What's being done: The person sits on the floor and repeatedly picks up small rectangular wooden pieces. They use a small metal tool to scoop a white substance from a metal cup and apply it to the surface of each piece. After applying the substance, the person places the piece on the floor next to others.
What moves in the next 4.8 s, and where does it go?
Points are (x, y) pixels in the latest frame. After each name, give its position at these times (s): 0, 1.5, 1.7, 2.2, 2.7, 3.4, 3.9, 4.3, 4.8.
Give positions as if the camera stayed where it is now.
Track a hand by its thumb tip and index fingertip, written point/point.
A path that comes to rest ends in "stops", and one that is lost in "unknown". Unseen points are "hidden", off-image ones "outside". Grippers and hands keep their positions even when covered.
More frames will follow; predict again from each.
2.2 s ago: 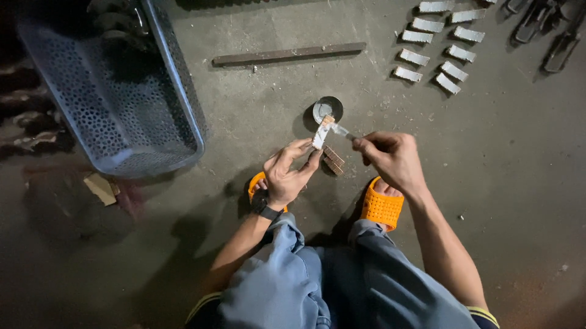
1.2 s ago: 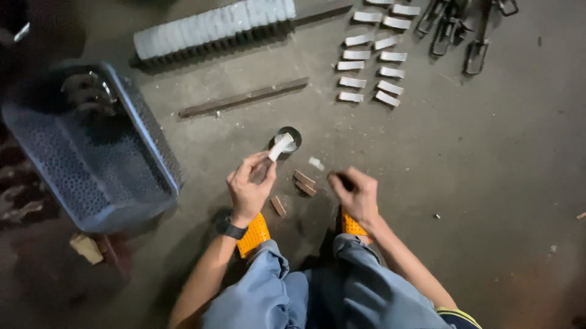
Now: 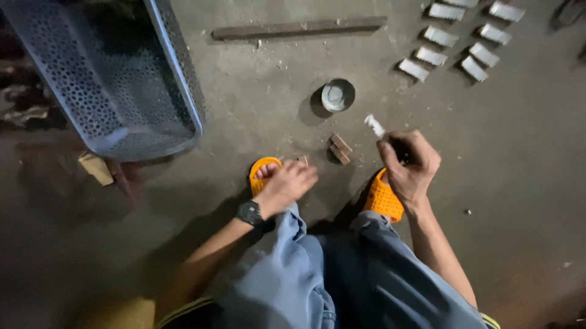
small metal spatula: (379, 133) (341, 153) (356, 137) (355, 134) (370, 120) (388, 98) (362, 129) (359, 136) (413, 110)
small rectangular wooden piece: (303, 162) (335, 126) (328, 125) (332, 135) (327, 154) (350, 128) (338, 117) (341, 120) (334, 118)
left hand: (308, 183)/(316, 178) (331, 157)/(317, 157) (326, 154)/(310, 155) (333, 161)/(322, 165) (319, 147)/(330, 137) (341, 151)/(332, 142) (333, 143)/(320, 142) (337, 146)/(325, 146) (329, 141)/(321, 134)
right hand: (382, 137)/(387, 141) (348, 159)/(347, 177) (363, 146)/(364, 160) (368, 146)/(360, 154) (367, 143)/(367, 135) (384, 118)/(376, 129) (372, 141)/(373, 155) (367, 148)/(362, 153) (416, 124)/(403, 137)

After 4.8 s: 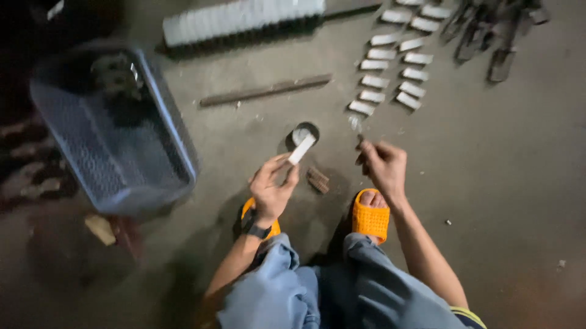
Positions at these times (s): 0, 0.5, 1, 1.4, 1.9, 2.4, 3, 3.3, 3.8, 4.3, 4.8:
small metal spatula: (359, 133) (331, 196) (336, 187) (338, 187) (359, 163) (317, 146) (313, 160) (319, 148) (358, 145) (369, 148) (323, 163)
small metal cup: (305, 135) (305, 135) (305, 135) (305, 135) (305, 135) (306, 144) (310, 152) (292, 136) stops
small rectangular wooden piece: (301, 149) (350, 39) outside hidden hidden hidden hidden hidden hidden hidden hidden
small rectangular wooden piece: (319, 175) (319, 175) (319, 175) (319, 175) (319, 175) (319, 175) (319, 175) (319, 175) (307, 167) (290, 155) (311, 150)
left hand: (296, 164)/(288, 159) (314, 69)/(309, 63) outside (437, 22)/(439, 19) (311, 157)/(289, 121) (305, 153)/(297, 130) (313, 161)/(297, 134) (303, 150)/(278, 125) (323, 190)/(326, 179) (289, 168)/(294, 163) (307, 169)/(297, 167)
right hand: (364, 144)/(357, 156) (339, 203)/(341, 214) (344, 193)/(345, 201) (347, 191)/(346, 196) (368, 171)/(366, 171) (333, 154)/(335, 155) (319, 164)/(317, 167) (326, 158)/(328, 153) (359, 157)/(366, 153) (376, 153)/(382, 146) (331, 173)/(329, 179)

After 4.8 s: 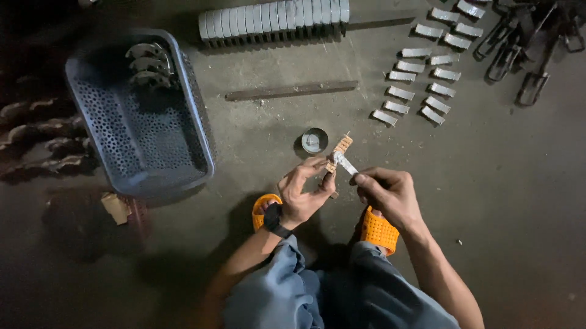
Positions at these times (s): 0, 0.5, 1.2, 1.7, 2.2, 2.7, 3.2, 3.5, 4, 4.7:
small metal spatula: (349, 167) (346, 165) (381, 138) (356, 132) (338, 161) (343, 158) (374, 150) (343, 194) (341, 200) (338, 192)
small rectangular wooden piece: (339, 153) (333, 150) (331, 167) (342, 163) (332, 150) (329, 152) (323, 151) (307, 140) (418, 3) outside
left hand: (333, 171)/(325, 168) (329, 167)/(322, 166) (322, 159)/(327, 150) (337, 177)/(322, 154) (329, 165)/(320, 158) (327, 167)/(321, 165) (316, 166)/(309, 158) (299, 154)/(297, 145) (408, 5)/outside outside
right hand: (357, 177)/(353, 184) (358, 172)/(354, 178) (374, 152)/(377, 155) (351, 151)/(356, 147) (344, 170)/(343, 178) (352, 166)/(349, 169) (380, 163)/(379, 166) (349, 200)/(360, 208) (345, 206)/(352, 207) (348, 198)/(345, 190)

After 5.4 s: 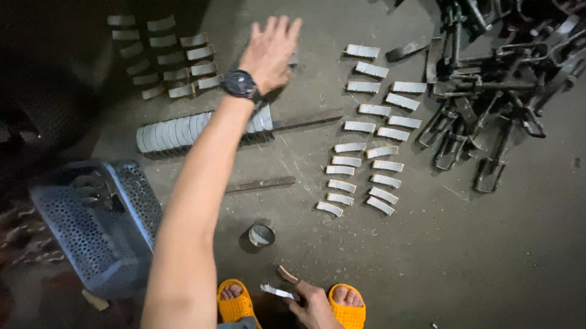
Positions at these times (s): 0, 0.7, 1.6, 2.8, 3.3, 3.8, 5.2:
small metal spatula: (281, 293) (284, 290) (264, 308) (228, 316) (229, 311) (224, 320) (237, 304)
small rectangular wooden piece: (287, 274) (287, 274) hidden (208, 310) (216, 312) (226, 317) (221, 290)
left hand: (285, 70)/(298, 19) (193, 174)/(190, 151) (272, 293)/(277, 290) outside outside (206, 317)/(216, 300) (211, 314)/(200, 319)
right hand: (289, 299)/(284, 281) (289, 296)/(290, 295) (268, 315)/(271, 318) outside (239, 323)/(239, 325) outside (249, 317)/(248, 319)

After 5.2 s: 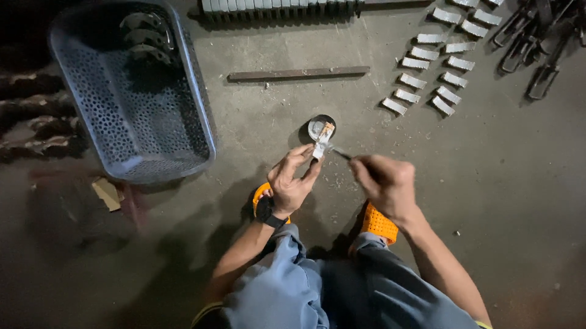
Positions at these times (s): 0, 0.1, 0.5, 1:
small metal spatula: (341, 154) (339, 154) (364, 128) (346, 187)
small rectangular wooden piece: (323, 141) (325, 143) (327, 146) (328, 93)
left hand: (321, 155)/(312, 157) (324, 159)/(316, 161) (322, 160)/(315, 157) (316, 110)/(311, 101)
right hand: (354, 165)/(351, 169) (348, 163)/(345, 168) (371, 139)/(366, 148) (351, 194)/(355, 196)

